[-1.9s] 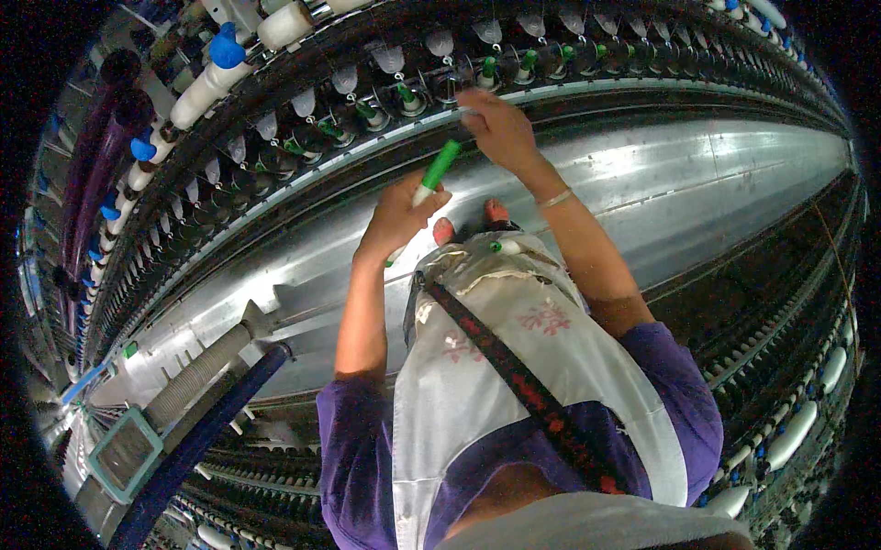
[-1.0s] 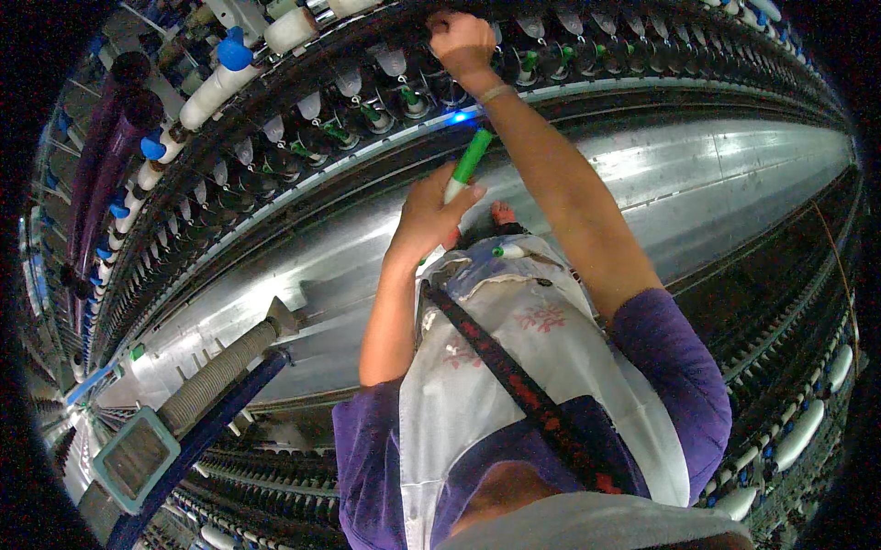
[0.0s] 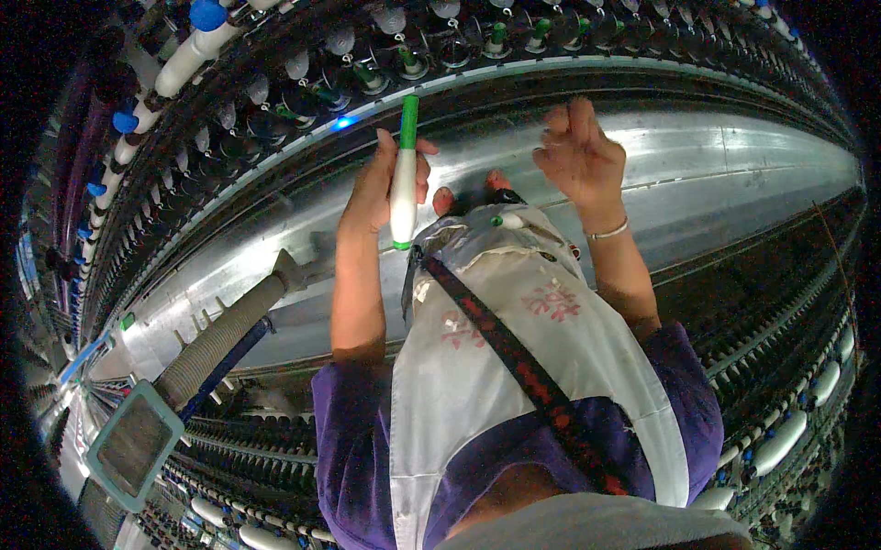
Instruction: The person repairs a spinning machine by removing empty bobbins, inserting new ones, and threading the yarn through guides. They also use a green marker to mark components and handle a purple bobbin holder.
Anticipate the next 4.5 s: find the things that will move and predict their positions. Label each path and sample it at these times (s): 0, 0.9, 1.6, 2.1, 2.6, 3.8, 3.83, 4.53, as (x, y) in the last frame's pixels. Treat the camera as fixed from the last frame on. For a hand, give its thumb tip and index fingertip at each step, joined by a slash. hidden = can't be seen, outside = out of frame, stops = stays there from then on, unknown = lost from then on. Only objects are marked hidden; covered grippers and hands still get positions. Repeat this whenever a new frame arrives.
green bobbin with white yarn: (406, 172) (407, 176) (463, 204) (444, 169) (394, 195) (421, 153) (422, 153) (433, 141)
left hand: (381, 133)/(431, 154) (386, 137)/(431, 152) (473, 217)/(484, 181) (429, 204)/(429, 160) (388, 221)/(382, 193) (412, 180)/(403, 151) (412, 181)/(404, 153) (434, 172)/(418, 140)
right hand: (579, 137)/(552, 105) (515, 204)/(507, 178) (527, 87)/(526, 87) (539, 161)/(541, 165) (463, 53)/(467, 54) (461, 39)/(467, 40) (463, 40)/(468, 41) (510, 193)/(505, 187)

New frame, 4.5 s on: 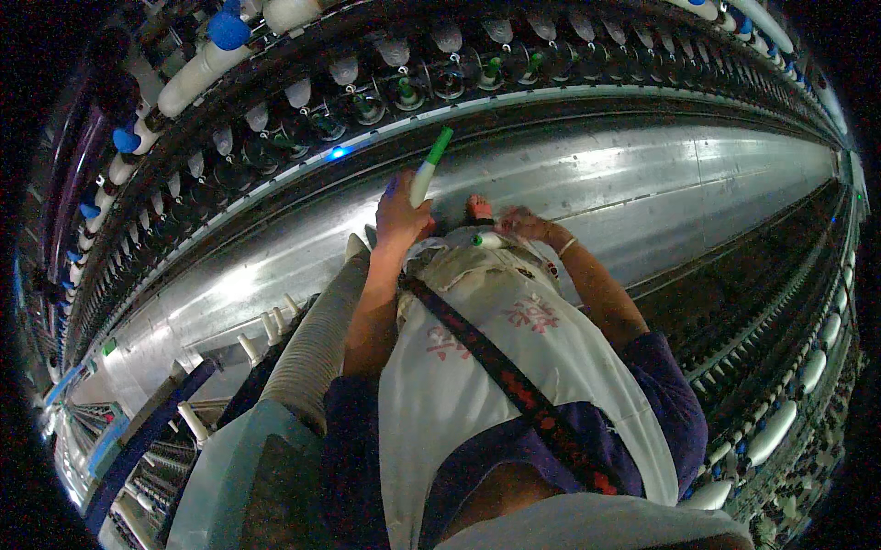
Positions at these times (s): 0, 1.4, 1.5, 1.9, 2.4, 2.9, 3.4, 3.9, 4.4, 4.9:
green bobbin with white yarn: (425, 173) (429, 186) (430, 187) (432, 205) (441, 222) (417, 209) (594, 211) (641, 260) (626, 259) (593, 318)
left hand: (427, 204)/(411, 172) (436, 213)/(422, 190) (438, 214)/(425, 191) (439, 235)/(431, 210) (435, 253)/(428, 218) (425, 242)/(409, 214) (594, 237)/(584, 207) (642, 277)/(640, 247) (619, 266)/(627, 251) (589, 330)/(600, 309)
right hand: (497, 222)/(491, 216) (485, 209)/(478, 198) (489, 208)/(482, 196) (493, 168)/(489, 156) (427, 84)/(419, 75) (486, 206)/(480, 204) (562, 291)/(556, 280) (642, 274)/(637, 264) (689, 290)/(687, 286) (695, 309)/(692, 302)

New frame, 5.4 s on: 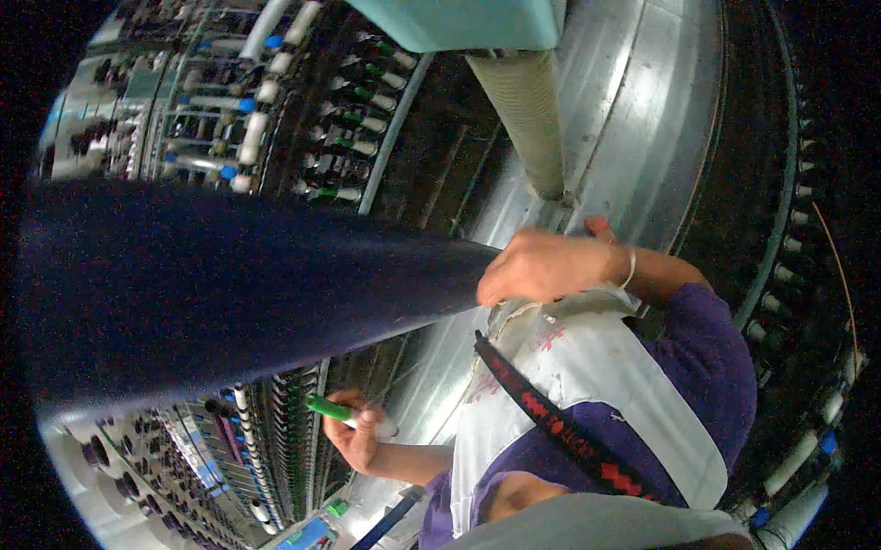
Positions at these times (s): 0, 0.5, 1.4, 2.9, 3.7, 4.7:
green bobbin with white yarn: (352, 417) (369, 448) (389, 330) (364, 247) (323, 177) (365, 161)
left hand: (374, 414)/(354, 392) (361, 430)/(351, 427) (366, 329)/(377, 325) (363, 248)/(359, 248) (335, 174)/(324, 172) (386, 160)/(351, 163)
right hand: (508, 298)/(501, 301) (424, 367)/(426, 358) (447, 193)/(448, 192) (414, 128)/(412, 126) (420, 164)/(424, 165) (253, 159)/(260, 163)

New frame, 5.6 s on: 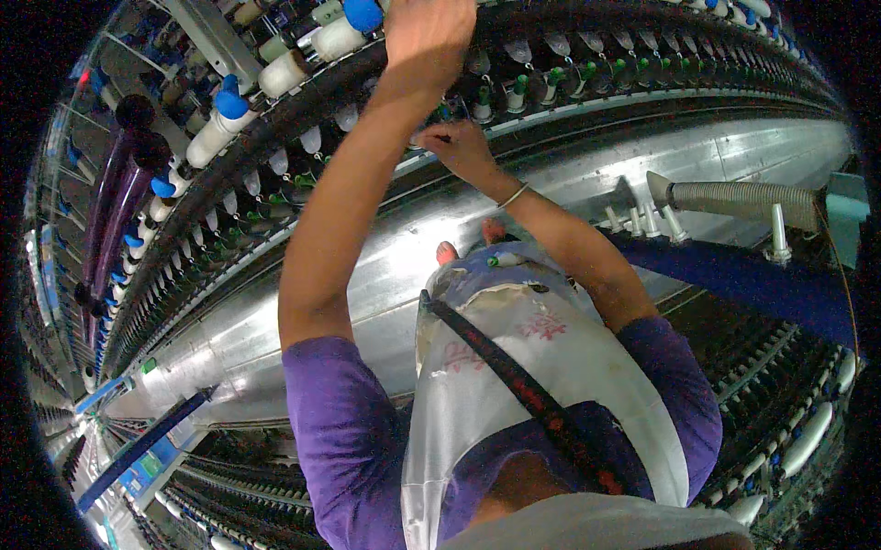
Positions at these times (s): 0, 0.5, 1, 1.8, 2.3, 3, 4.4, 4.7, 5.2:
three-section white clearer roller: (427, 7) (485, 218) (443, 89) outside outside stops
three-section white clearer roller: (216, 137) (216, 137) (216, 137) (216, 137) (216, 137) (216, 137) (337, 235) (308, 254) (333, 248)
left hand: (452, 3)/outside (491, 223)/(500, 203) (461, 97)/(451, 72) outside (486, 167)/(476, 134) (383, 289)/(381, 287) (374, 265)/(344, 226) (334, 293)/(347, 236) (366, 288)/(349, 225)
right hand: (430, 139)/(435, 141) (480, 82)/(471, 77) outside (493, 215)/(500, 208) (511, 162)/(489, 146) (290, 164)/(272, 142) (379, 219)/(374, 215) (377, 236)/(383, 232) (382, 292)/(371, 279)

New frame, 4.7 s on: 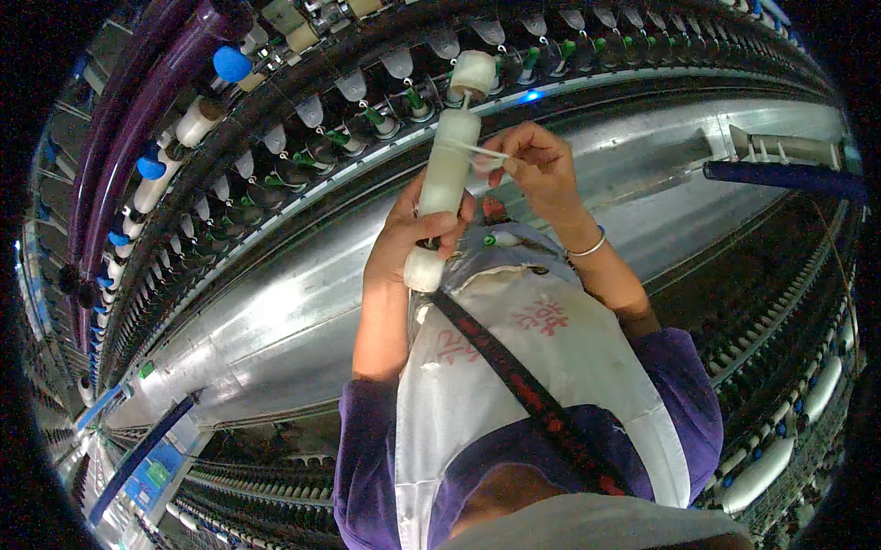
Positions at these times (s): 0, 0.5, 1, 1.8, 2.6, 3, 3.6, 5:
three-section white clearer roller: (449, 165) (451, 171) (519, 119) hidden hidden hidden hidden hidden
green bobbin with white yarn: hidden hidden hidden hidden hidden (416, 100) (353, 153) (438, 216)
left hand: (461, 222)/(459, 162) (469, 227)/(446, 157) (517, 158)/(496, 104) (549, 163)/(534, 115) (452, 275)/(455, 274) (435, 114)/(404, 94) (258, 132)/(276, 135) (443, 191)/(444, 189)
right hand: (501, 161)/(505, 160) (495, 229)/(486, 213) (553, 185)/(550, 188) (542, 201)/(539, 188) (466, 222)/(453, 203) (497, 213)/(490, 196) (490, 224)/(481, 216) (455, 121)/(456, 121)

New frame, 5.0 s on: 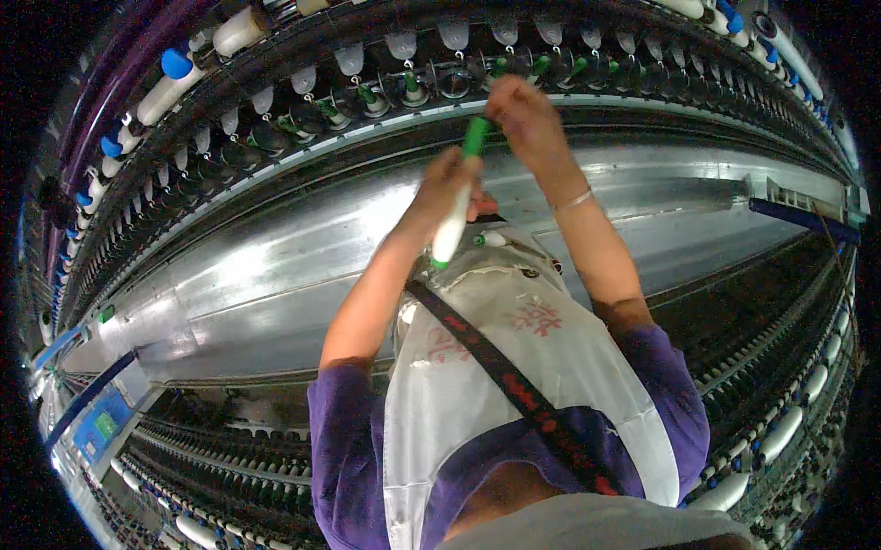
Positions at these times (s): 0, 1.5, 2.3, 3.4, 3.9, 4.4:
green bobbin with white yarn: (460, 192) (325, 236) (315, 183) (457, 70) (456, 75) hidden
left hand: (464, 171)/(462, 170) (333, 215)/(327, 216) (316, 170)/(313, 168) (471, 96)/(439, 56) (459, 165)/(463, 137) (496, 69)/(486, 35)
right hand: (496, 104)/(496, 105) (517, 136)/(513, 133) (489, 98)/(481, 85) outside (448, 109)/(448, 111) outside

